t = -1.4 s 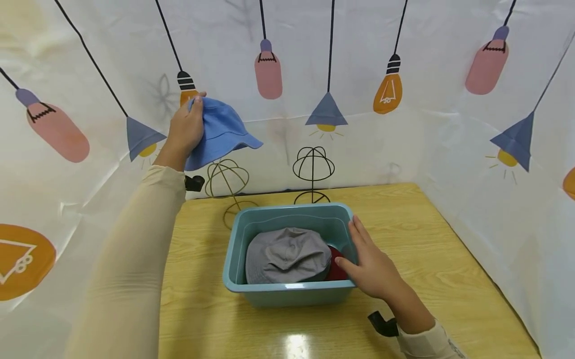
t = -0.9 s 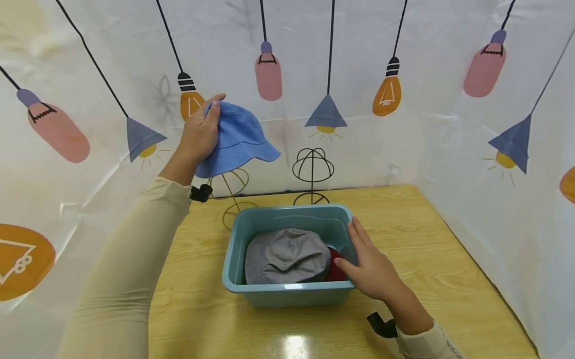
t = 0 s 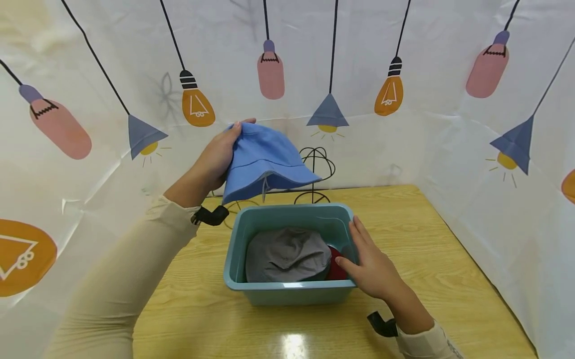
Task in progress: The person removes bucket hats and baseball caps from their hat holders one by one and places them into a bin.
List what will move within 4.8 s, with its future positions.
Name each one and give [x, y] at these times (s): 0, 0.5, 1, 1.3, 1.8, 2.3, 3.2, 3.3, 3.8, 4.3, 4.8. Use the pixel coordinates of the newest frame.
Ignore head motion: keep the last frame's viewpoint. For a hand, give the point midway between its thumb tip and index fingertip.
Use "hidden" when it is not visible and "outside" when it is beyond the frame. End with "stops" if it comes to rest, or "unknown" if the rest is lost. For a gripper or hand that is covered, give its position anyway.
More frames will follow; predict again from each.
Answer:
blue bucket hat: [265, 160] [285, 191] [287, 209] [291, 225] [299, 238] [298, 253] [306, 256] [306, 256] [302, 252] [303, 254] [309, 258]
left hand: [249, 120] [276, 150] [284, 167] [293, 182] [306, 206] [312, 225] [317, 263] [317, 265] [311, 251] [298, 261] [303, 269]

